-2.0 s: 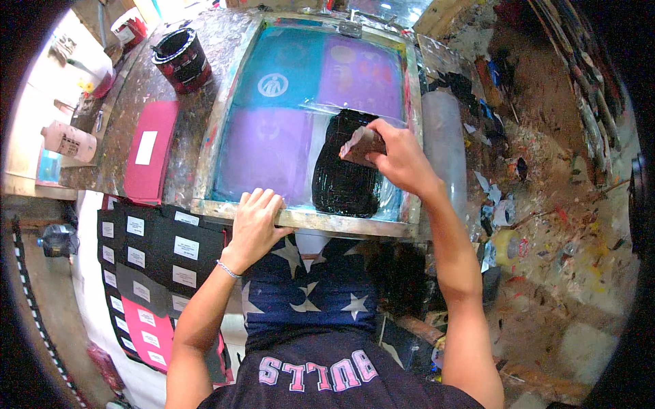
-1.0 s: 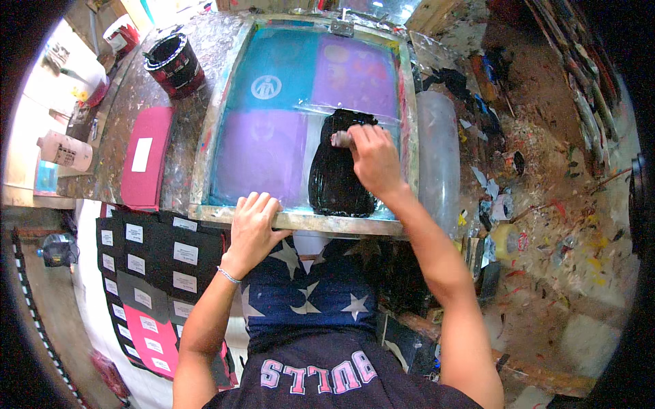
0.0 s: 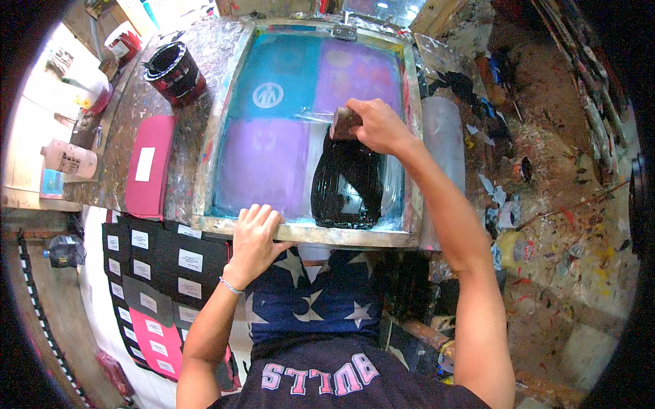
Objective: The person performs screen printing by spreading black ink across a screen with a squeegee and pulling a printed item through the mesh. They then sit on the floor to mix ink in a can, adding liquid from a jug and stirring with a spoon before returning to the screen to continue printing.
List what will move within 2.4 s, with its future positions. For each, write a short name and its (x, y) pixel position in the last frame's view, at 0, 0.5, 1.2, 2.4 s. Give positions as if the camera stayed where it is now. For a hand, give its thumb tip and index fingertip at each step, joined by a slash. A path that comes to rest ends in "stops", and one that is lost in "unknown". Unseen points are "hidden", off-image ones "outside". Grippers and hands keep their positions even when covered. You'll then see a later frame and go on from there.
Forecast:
wooden squeegee: (345, 123) (346, 137) (364, 112) (351, 124)
right hand: (358, 125)/(350, 111) (361, 135)/(347, 125) (372, 121)/(371, 107) (364, 128)/(359, 114)

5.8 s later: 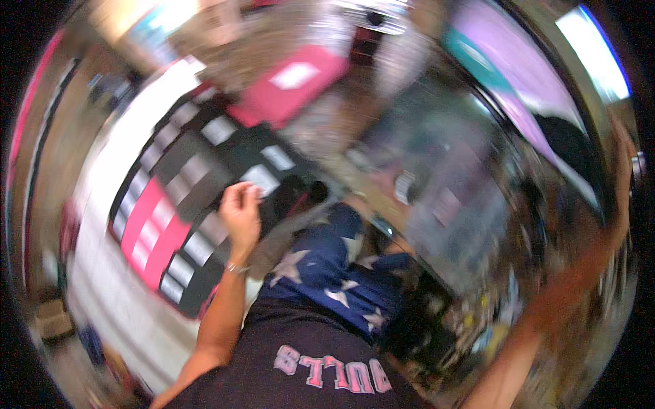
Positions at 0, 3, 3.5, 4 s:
wooden printing screen with teal and purple mesh: (527, 97) hidden hidden (538, 130)
translucent plastic sheet: hidden (443, 212) (445, 212) (487, 218)
left hand: (250, 186)/(251, 183) (392, 222)/(415, 187) (393, 222)/(415, 187) (479, 254)/(483, 230)

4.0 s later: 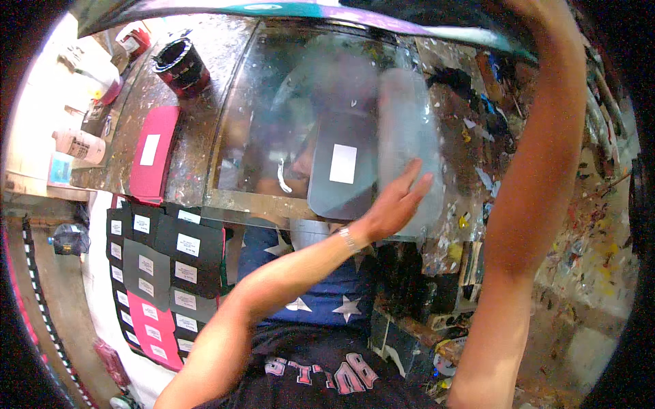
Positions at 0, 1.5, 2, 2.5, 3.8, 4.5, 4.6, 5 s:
wooden squeegee: hidden (346, 145) (332, 105) (327, 132) (362, 173) (333, 177) (331, 181) (334, 187)
wooden printing screen with teal and purple mesh: (327, 12) (303, 111) stops
translucent plastic sheet: (407, 143) (444, 140) stops
left hand: (409, 193)/(406, 161) (273, 225)/(266, 205) stops
right hand: outside (359, 156)/(356, 138) (340, 110)/(341, 96) (335, 136)/(338, 122) (371, 180)/(375, 166) (340, 182)/(341, 169) (337, 186)/(336, 171) (341, 192)/(334, 180)

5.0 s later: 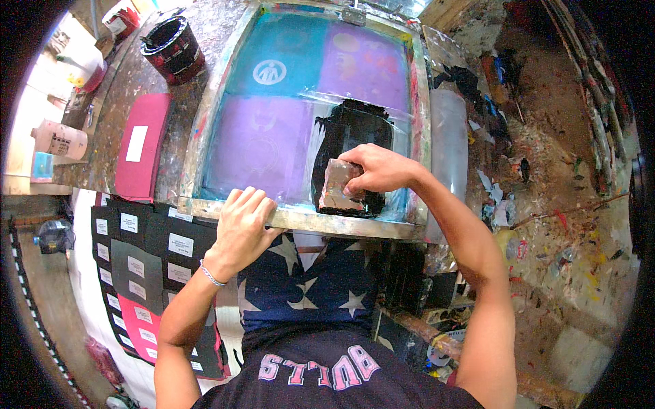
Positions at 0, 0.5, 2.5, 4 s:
wooden squeegee: (342, 187) (344, 193) outside (186, 9)
left hand: (276, 229)/(271, 211) (279, 231)/(273, 213) (128, 90)/(132, 95) (133, 91)/(138, 93)
right hand: (350, 193)/(341, 179) (345, 193)/(331, 187) (204, 11)/outside outside

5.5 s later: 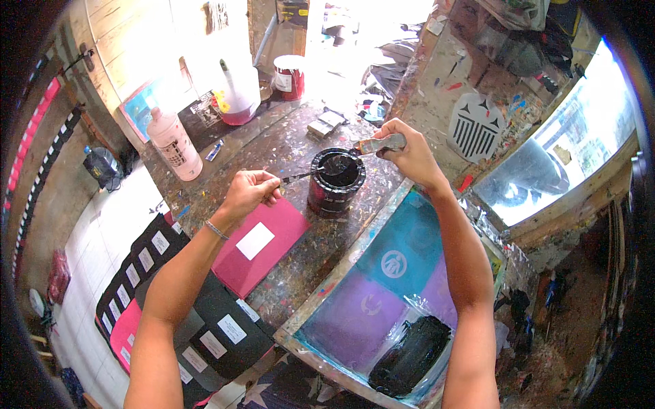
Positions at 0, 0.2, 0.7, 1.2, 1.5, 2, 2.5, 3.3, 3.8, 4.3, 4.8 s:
wooden squeegee: (378, 145) (374, 146) (369, 152) (376, 142) (379, 149) (367, 152) (370, 152) (433, 362) (392, 389) stops
left hand: (279, 180)/(280, 186) (278, 180)/(280, 186) (278, 180)/(280, 187) (277, 181)/(280, 187) (279, 183)/(281, 188) (277, 182)/(280, 188) (278, 179)/(279, 185) (310, 155)/(298, 142) (276, 361)/(282, 353) outside unknown
right hand: (381, 154)/(382, 136) (375, 157)/(376, 139) (385, 154)/(375, 139) (385, 152)/(384, 133) (374, 157)/(380, 140) (381, 152)/(375, 144) (390, 157)/(378, 144) (431, 368)/(443, 351) (386, 395)/(398, 382) outside outside/(431, 397)

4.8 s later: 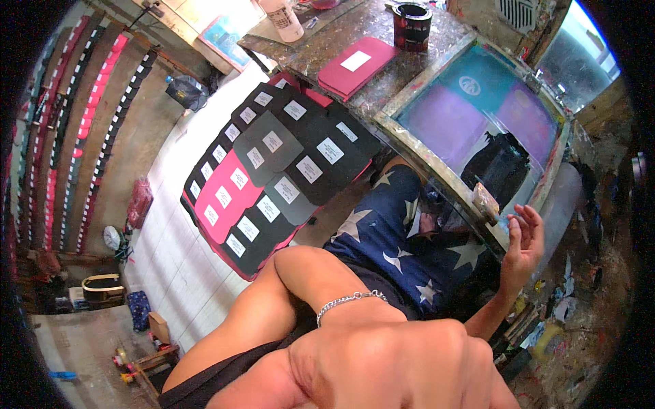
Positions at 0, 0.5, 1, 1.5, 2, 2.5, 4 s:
can of black ink: (412, 27) (412, 27) (412, 27) (420, 35) (402, 14) (248, 49) (95, 217)
left hand: (174, 368)/outside (508, 91)/(497, 178) (438, 169)/(440, 200) (258, 248)/(270, 262) (352, 404)/outside (266, 383)/(277, 386) (111, 251)/(102, 232)
right hand: (515, 222)/(524, 205) (532, 211)/(534, 199) (500, 114)/(500, 101) (408, 54)/(431, 40) (392, 33)/(407, 20) (281, 95)/(281, 52) (101, 235)/(103, 205)

